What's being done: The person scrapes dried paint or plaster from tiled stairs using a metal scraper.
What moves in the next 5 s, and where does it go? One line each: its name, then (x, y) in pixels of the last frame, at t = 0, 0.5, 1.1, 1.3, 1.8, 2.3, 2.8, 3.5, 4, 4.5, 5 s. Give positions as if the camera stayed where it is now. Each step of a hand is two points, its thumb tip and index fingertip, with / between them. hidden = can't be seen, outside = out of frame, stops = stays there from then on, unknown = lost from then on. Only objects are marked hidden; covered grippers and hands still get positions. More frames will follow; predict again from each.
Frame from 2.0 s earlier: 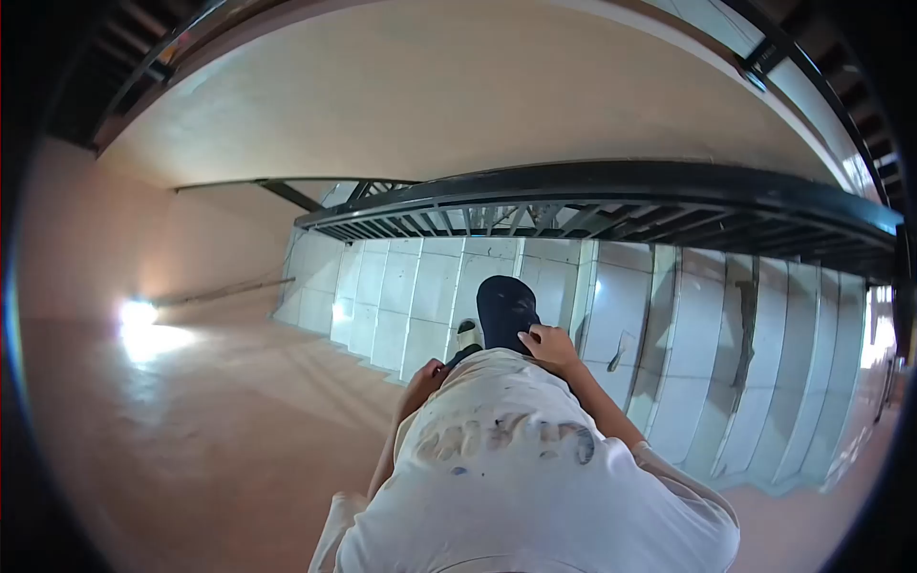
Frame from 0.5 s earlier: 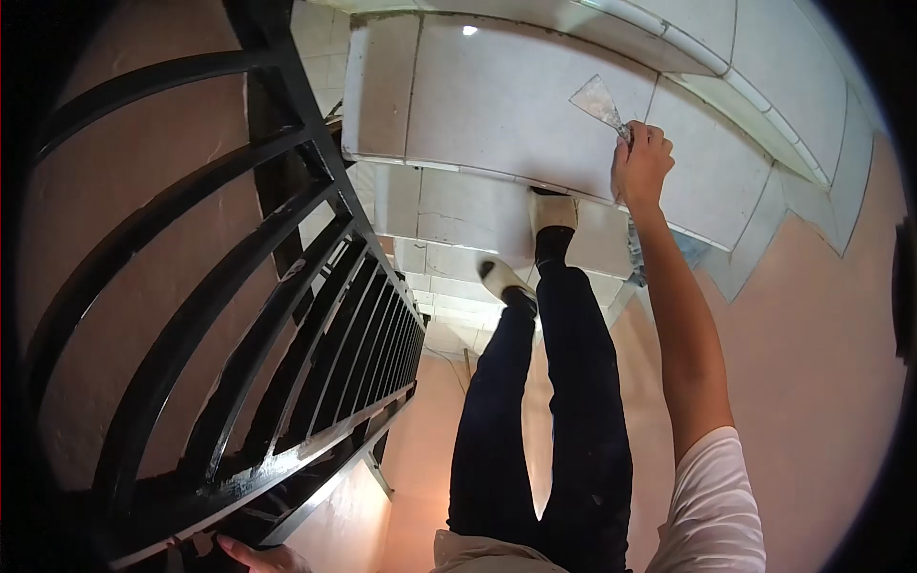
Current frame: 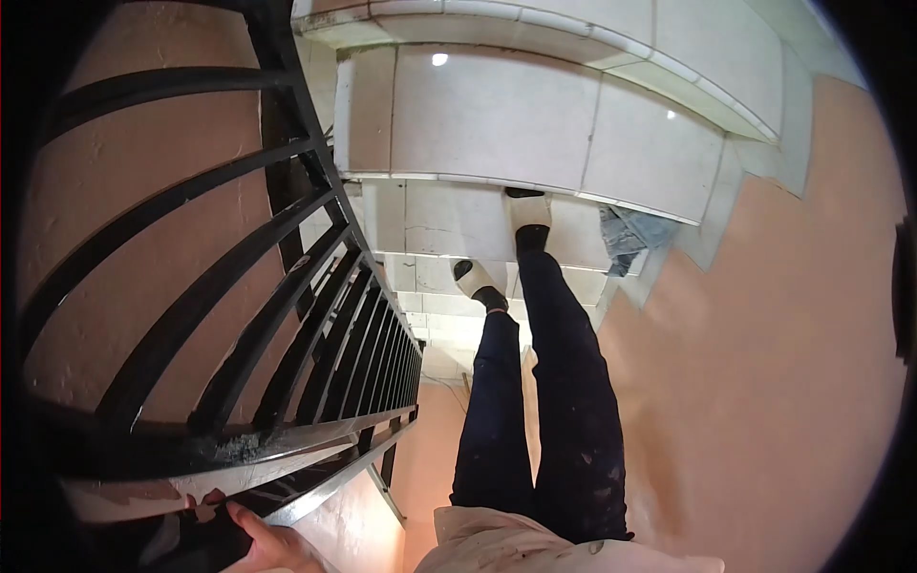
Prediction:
metal scraper: hidden hidden hidden hidden (669, 570) outside outside outside outside outside (634, 433)
left hand: (226, 506)/(187, 511) (258, 517)/(193, 535) (483, 558)/(493, 549) (485, 564)/(494, 551) (484, 572)/(493, 557) (467, 565)/(472, 559) outside outside outside (507, 515)/(516, 503) (534, 500)/(528, 494)
right hand: (627, 459)/(632, 461) (637, 480)/(640, 477) (604, 543)/(607, 537) (616, 537)/(619, 529) (658, 546)/(671, 532) outside/(589, 568) outside outside outside outside/(564, 569) (616, 438)/(617, 428)

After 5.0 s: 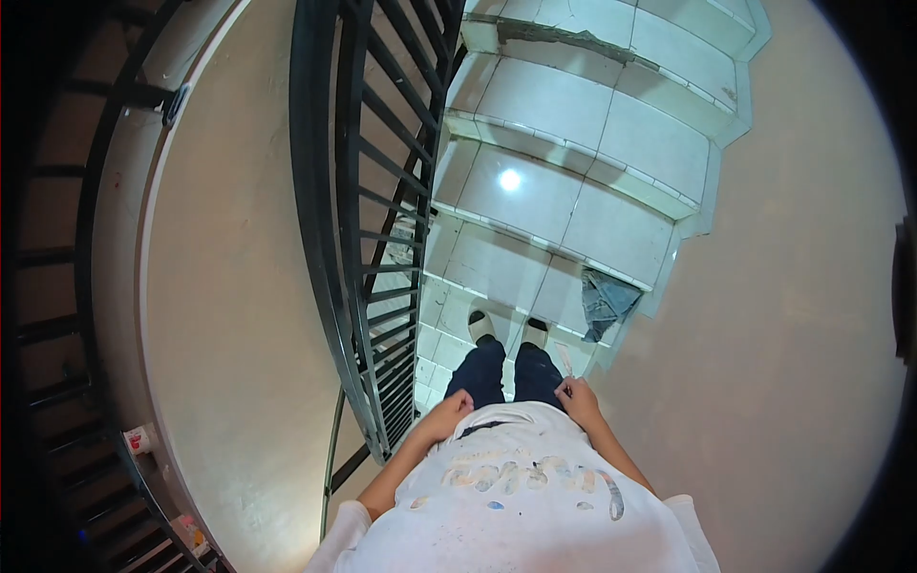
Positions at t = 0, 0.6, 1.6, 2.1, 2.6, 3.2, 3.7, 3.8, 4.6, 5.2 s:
metal scraper: (567, 372) (570, 335) (582, 394) (593, 424) (594, 422) (514, 463) (528, 450) (525, 448) (520, 450) (522, 406)
left hand: (472, 407)/(469, 407) (347, 271)/(314, 253) (340, 262)/(301, 252) (352, 322)/(315, 313) (352, 346)/(322, 342) (353, 347)/(322, 342) (351, 337)/(322, 332) (351, 337)/(322, 331) (362, 388)/(336, 383) (368, 401)/(346, 397)
right hand: (555, 392)/(558, 389) (571, 343)/(566, 334) (580, 400)/(580, 392) (590, 434)/(591, 428) (588, 431)/(591, 422) (519, 466)/(515, 461) (527, 456)/(528, 448) (522, 455)/(524, 447) (517, 454)/(524, 446) (519, 410)/(522, 403)

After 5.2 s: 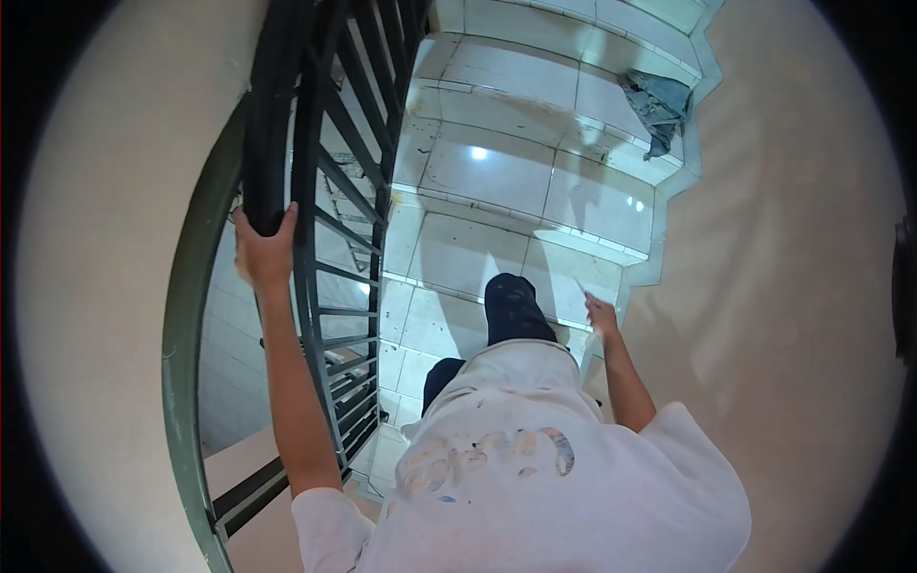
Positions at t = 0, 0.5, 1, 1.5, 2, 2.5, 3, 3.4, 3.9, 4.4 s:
metal scraper: (587, 294) (592, 219) (583, 198) (582, 196) (578, 203) (580, 195) (577, 204) (582, 192) (578, 202) (579, 205)
left hand: (293, 207)/(243, 207) (279, 215)/(247, 213) (270, 229)/(236, 222) (271, 231)/(236, 223) (271, 227)/(237, 222) (271, 230)/(236, 226) (269, 230)/(234, 222) (270, 235)/(234, 226) (268, 229)/(232, 221) (270, 228)/(236, 224)
right hand: (586, 300)/(585, 291) (591, 237)/(589, 223) (583, 210)/(581, 205) (578, 206)/(580, 203) (575, 209)/(577, 207) (576, 209)/(579, 206) (574, 207)/(575, 209) (578, 201)/(580, 202) (574, 207)/(577, 203) (577, 211)/(578, 211)

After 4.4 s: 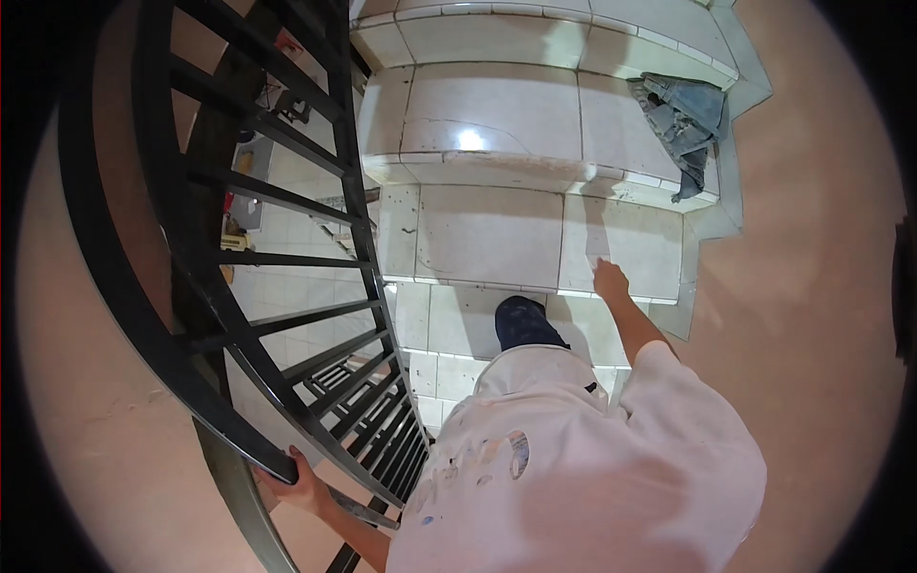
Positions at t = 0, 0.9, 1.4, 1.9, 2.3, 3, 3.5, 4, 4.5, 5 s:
metal scraper: (598, 256) (583, 222) (576, 263) (578, 254) (581, 248) (519, 262) (535, 251) (460, 232) (446, 234) (455, 235)
left hand: (286, 450)/(256, 453) (290, 452)/(257, 454) (287, 451)/(258, 452) (290, 449)/(260, 452) (290, 449)/(260, 452) (217, 401)/(170, 399) (214, 378)/(173, 393) (218, 387)/(178, 405) (225, 393)/(189, 413) (224, 385)/(183, 400)
right hand: (596, 266)/(598, 261) (584, 242)/(583, 230) (575, 278)/(575, 266) (576, 268)/(577, 256) (578, 262)/(579, 257) (529, 272)/(517, 263) (537, 258)/(534, 249) (456, 233)/(461, 235) (447, 238)/(456, 240) (451, 239)/(458, 242)

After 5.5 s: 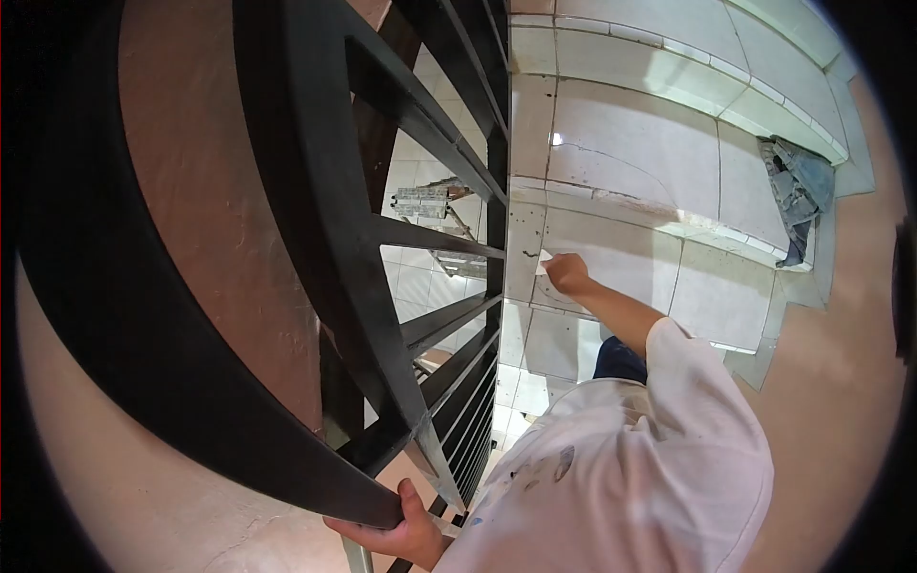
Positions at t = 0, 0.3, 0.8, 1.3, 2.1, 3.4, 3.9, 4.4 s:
metal scraper: (545, 265) (533, 264) (531, 264) (530, 262) (539, 261) (532, 231) (545, 226) (538, 225)
right hand: (554, 272)/(554, 276) (541, 271)/(544, 276) (542, 271)/(542, 273) (533, 270)/(533, 271) (550, 268)/(547, 269) (534, 232)/(536, 235) (550, 234)/(552, 235) (542, 231)/(544, 231)

